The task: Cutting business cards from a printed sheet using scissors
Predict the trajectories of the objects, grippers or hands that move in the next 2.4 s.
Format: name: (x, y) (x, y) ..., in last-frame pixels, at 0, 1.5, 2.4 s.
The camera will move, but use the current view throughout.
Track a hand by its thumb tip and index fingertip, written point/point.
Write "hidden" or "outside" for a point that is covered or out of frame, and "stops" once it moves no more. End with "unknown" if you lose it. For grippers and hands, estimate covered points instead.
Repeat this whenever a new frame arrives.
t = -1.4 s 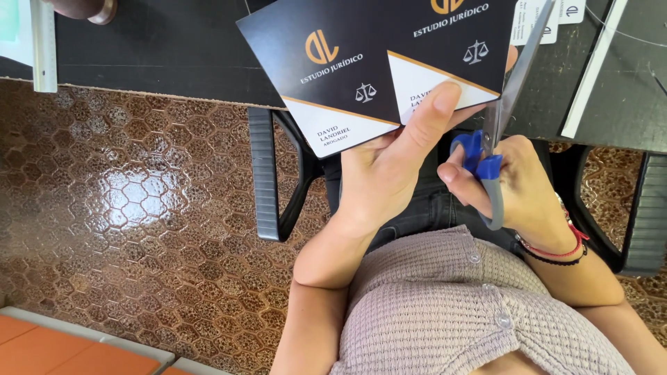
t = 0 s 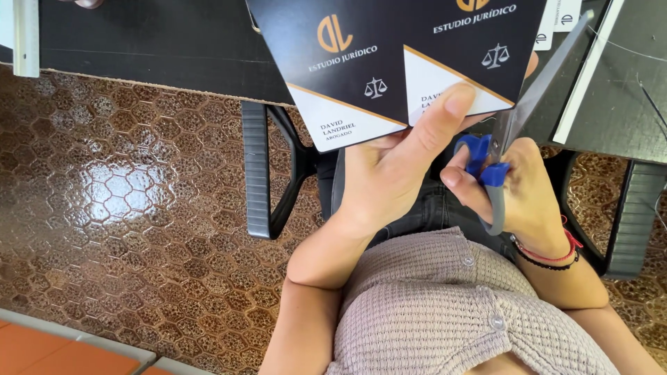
blue and grey scissors: (500, 144) (512, 152) (514, 137)
black and white business card sheet piece: (402, 52) (428, 82) (425, 65)
left hand: (461, 102)/(465, 112) (478, 137)/(481, 202) (470, 124)/(468, 150)
right hand: (444, 168)/(458, 184) (452, 164)/(466, 171) (447, 160)/(461, 180)

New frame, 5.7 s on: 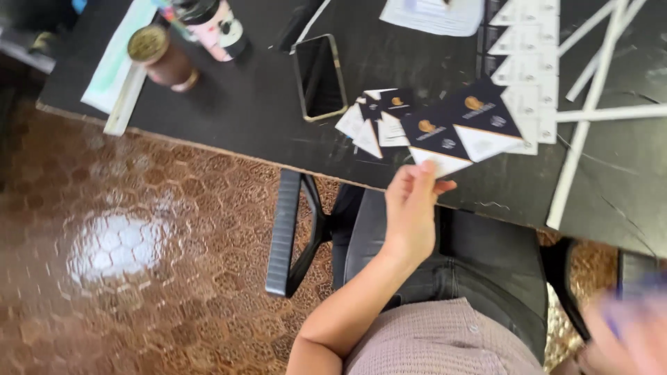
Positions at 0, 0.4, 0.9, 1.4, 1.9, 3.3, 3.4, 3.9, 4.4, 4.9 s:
blue and grey scissors: (631, 302) (518, 212) (626, 234) (627, 223) (525, 208) (527, 215) stops
black and white business card sheet piece: (456, 127) (451, 128) (511, 184) (500, 117) (557, 117) (574, 138) (576, 137) (574, 140) (575, 144) (565, 150)
left hand: (426, 162)/(427, 181) (419, 165)/(424, 182) (462, 203)/(460, 210) (474, 164)/(482, 141) (514, 148)/(529, 122) (525, 175)/(535, 143) (524, 173)/(533, 143) (525, 173)/(531, 144) (528, 174)/(533, 147) (521, 174)/(533, 145)
right hand: (643, 275)/outside (479, 222)/(478, 200) (542, 211)/(552, 229) (561, 225)/(529, 241) (481, 234)/(487, 270) (482, 235)/(488, 252) (482, 234)/(489, 254) (484, 234)/(494, 259) (485, 232)/(502, 265) (482, 227)/(500, 267)

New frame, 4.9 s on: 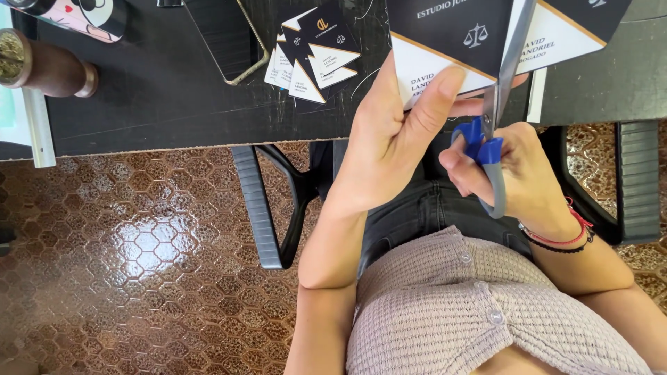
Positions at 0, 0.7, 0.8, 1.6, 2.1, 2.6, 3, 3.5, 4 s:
blue and grey scissors: (489, 119) (486, 117) (486, 117) (488, 117) (503, 117) (506, 122) (489, 124) (382, 125) (364, 142)
black and white business card sheet piece: (502, 29) (496, 31) (498, 31) (504, 33) (521, 34) (526, 40) (497, 51) (324, 82) (283, 71)
black and white business card: hidden hidden hidden hidden hidden hidden hidden (404, 64) (320, 59)
left hand: (451, 83)/(465, 35) (450, 84)/(463, 37) (450, 85)/(463, 42) (452, 89)/(467, 43) (463, 103)/(476, 66) (461, 117)/(470, 95) (439, 129)/(450, 106) (342, 123)/(342, 92) (297, 77)/(303, 81)
right hand: (439, 152)/(469, 189) (436, 147)/(468, 192) (436, 147)/(471, 194) (436, 146)/(473, 193) (443, 145)/(465, 182) (455, 155)/(474, 187) (436, 153)/(460, 189) (358, 156)/(399, 192) (361, 191)/(397, 206)

